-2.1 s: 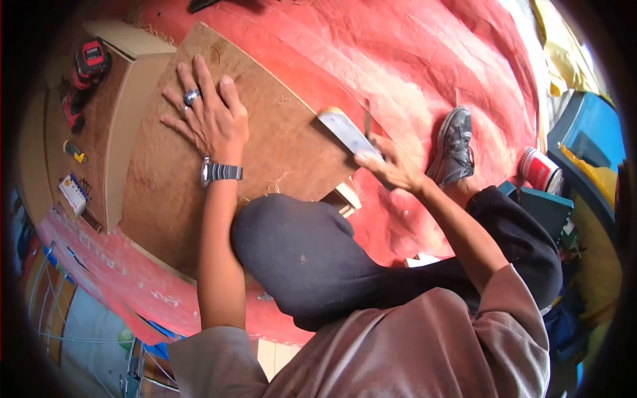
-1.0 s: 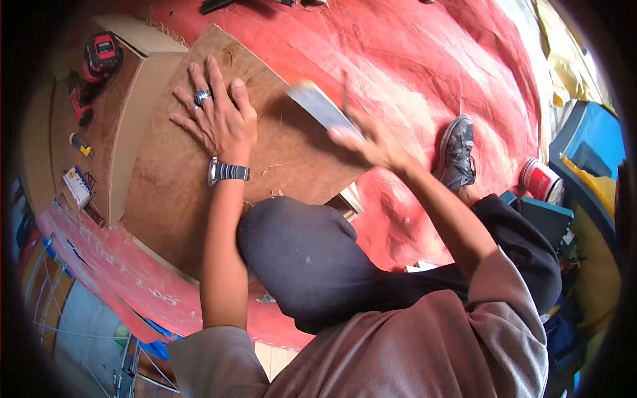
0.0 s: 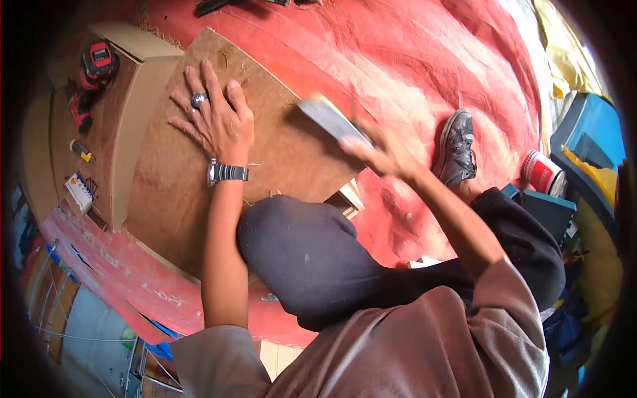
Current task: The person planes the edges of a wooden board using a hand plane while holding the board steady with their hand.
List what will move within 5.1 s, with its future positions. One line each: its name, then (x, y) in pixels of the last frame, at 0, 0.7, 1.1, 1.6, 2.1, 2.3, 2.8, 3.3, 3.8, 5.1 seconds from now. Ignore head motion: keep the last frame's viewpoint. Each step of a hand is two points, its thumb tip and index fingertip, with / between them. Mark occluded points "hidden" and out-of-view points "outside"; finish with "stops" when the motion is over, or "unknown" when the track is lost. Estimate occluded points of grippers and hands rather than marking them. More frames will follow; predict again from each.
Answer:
metal and wood hand plane: (336, 125) (260, 49) (335, 118) (335, 121) (336, 125) (262, 58) (276, 69) (270, 52) (269, 55) (485, 200)
right hand: (344, 149)/(341, 133) (263, 64)/(269, 60) (337, 132)/(329, 121) (338, 137)/(333, 132) (344, 144)/(339, 130) (264, 74)/(273, 67) (282, 92)/(288, 85) (267, 56)/(275, 76) (268, 66)/(275, 72) (484, 218)/(484, 221)

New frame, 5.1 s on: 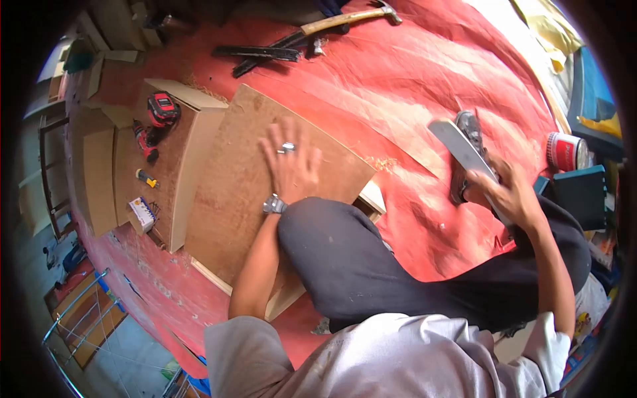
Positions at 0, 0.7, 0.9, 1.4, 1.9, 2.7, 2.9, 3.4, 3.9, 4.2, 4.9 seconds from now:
metal and wood hand plane: (470, 159) (450, 98) (421, 109) (389, 106) (368, 99) (369, 101) (369, 98) (368, 99) (364, 105) (378, 96) (376, 105)
left hand: (317, 149)/(304, 123) (442, 82)/(437, 97) (429, 99)/(433, 112) (395, 92)/(394, 88) (377, 99)/(352, 91) (374, 81)/(373, 90) (374, 83)/(371, 93) (372, 80)/(367, 93) (362, 85)/(373, 94) (375, 82)/(364, 89) (364, 71)/(371, 79)
right hand: (471, 173)/(481, 183) (463, 119)/(456, 108) (439, 115)/(436, 119) (403, 130)/(410, 132) (403, 133)/(396, 103) (387, 134)/(393, 143) (391, 130)/(400, 138) (392, 140)/(396, 143) (389, 150)/(380, 134) (406, 115)/(403, 118) (389, 140)/(378, 136)

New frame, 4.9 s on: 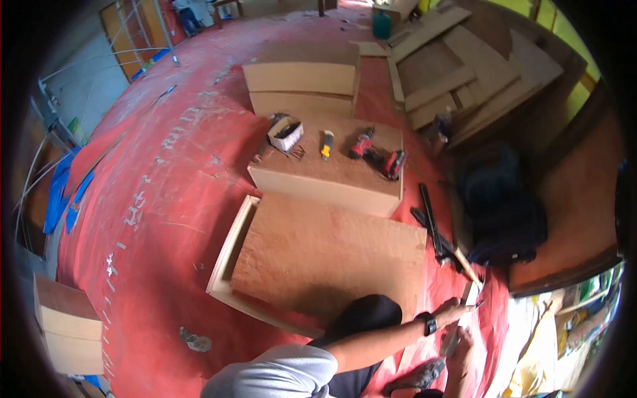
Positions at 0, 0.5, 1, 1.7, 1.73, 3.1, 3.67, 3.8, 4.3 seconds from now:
metal and wood hand plane: (464, 314) (460, 314) (461, 315) (472, 313) (473, 312) (465, 303) (462, 309) (464, 309) (441, 318)
left hand: (473, 302)/(464, 305) (473, 305)/(464, 307) (472, 306)/(463, 311) (473, 317)/(466, 311) (474, 315)/(467, 310) (465, 287)/(464, 299) (467, 293)/(464, 299) (469, 298)/(465, 302) (408, 259)/(409, 242)
right hand: (464, 327)/(458, 323) (458, 331)/(461, 328) (460, 328)/(455, 323) (460, 332)/(456, 332) (460, 331)/(456, 331) (511, 342)/(511, 344) (483, 319)/(463, 320) (474, 317)/(456, 314) (442, 321)/(435, 322)

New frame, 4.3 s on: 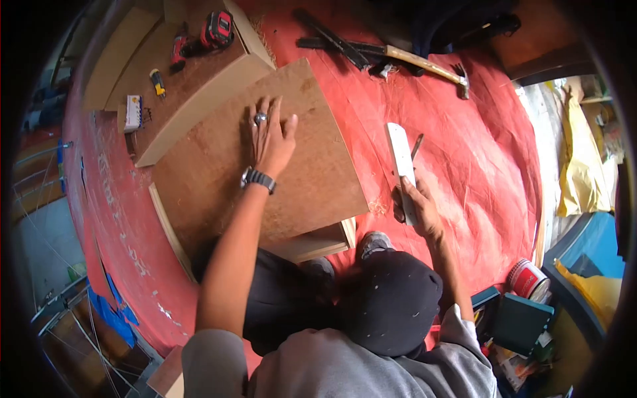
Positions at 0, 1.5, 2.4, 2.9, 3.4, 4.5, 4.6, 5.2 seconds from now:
metal and wood hand plane: (404, 171) (428, 163) (450, 164) (392, 169) (364, 177) (342, 129) (348, 146) (360, 179)
left hand: (294, 117)/(280, 95) (291, 121)/(277, 96) (295, 120)/(281, 96) (294, 121)/(286, 97) (328, 151)/(311, 122) (330, 153)/(314, 129) (329, 154)/(314, 128) (331, 152)/(319, 123)
right hand: (406, 177)/(399, 179) (451, 154)/(424, 153) (470, 194)/(455, 150) (403, 176)/(389, 181) (376, 184)/(366, 187) (356, 138)/(341, 129) (361, 158)/(350, 149) (373, 194)/(362, 183)

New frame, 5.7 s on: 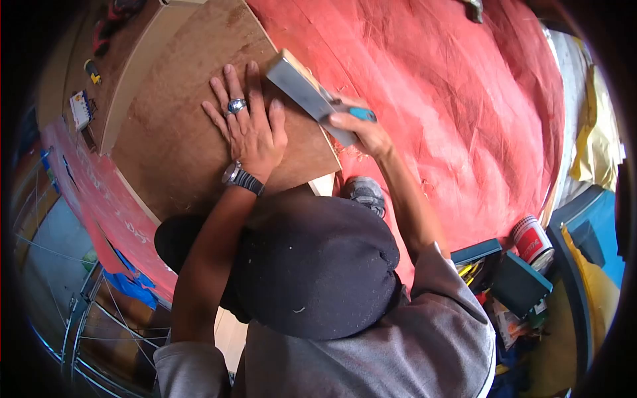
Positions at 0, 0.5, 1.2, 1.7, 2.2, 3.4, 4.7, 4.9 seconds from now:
metal and wood hand plane: (312, 97) (339, 150) (332, 140) (328, 138) (328, 132) (311, 107) (317, 94) (323, 105)
right hand: (329, 117)/(316, 93) (355, 176)/(342, 141) (348, 164)/(334, 139) (343, 161)/(333, 134) (345, 157)/(332, 132) (333, 138)/(319, 115) (331, 123)/(317, 106) (336, 131)/(323, 113)

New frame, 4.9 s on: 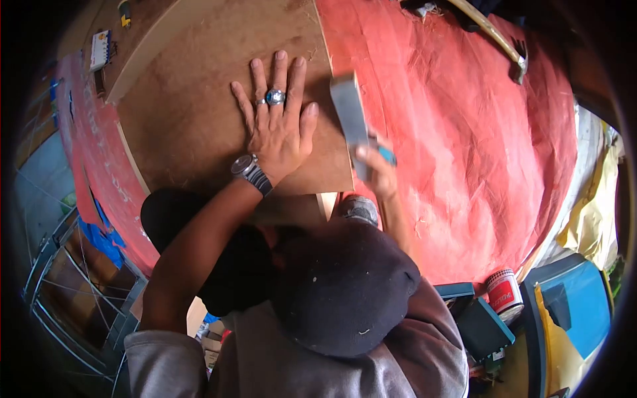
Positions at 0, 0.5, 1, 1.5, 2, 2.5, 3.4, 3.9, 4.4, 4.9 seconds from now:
metal and wood hand plane: (353, 122) (340, 75) (352, 108) (332, 68) (332, 61) (328, 63) (351, 128) (357, 161) (362, 176) (358, 160)
right hand: (360, 153)/(350, 130) (347, 107)/(342, 84) (354, 135)/(345, 111) (343, 104)/(340, 79) (339, 103)/(335, 82) (338, 99)/(336, 67) (356, 159)/(352, 124) (363, 188)/(355, 150) (366, 197)/(361, 163) (362, 188)/(358, 152)

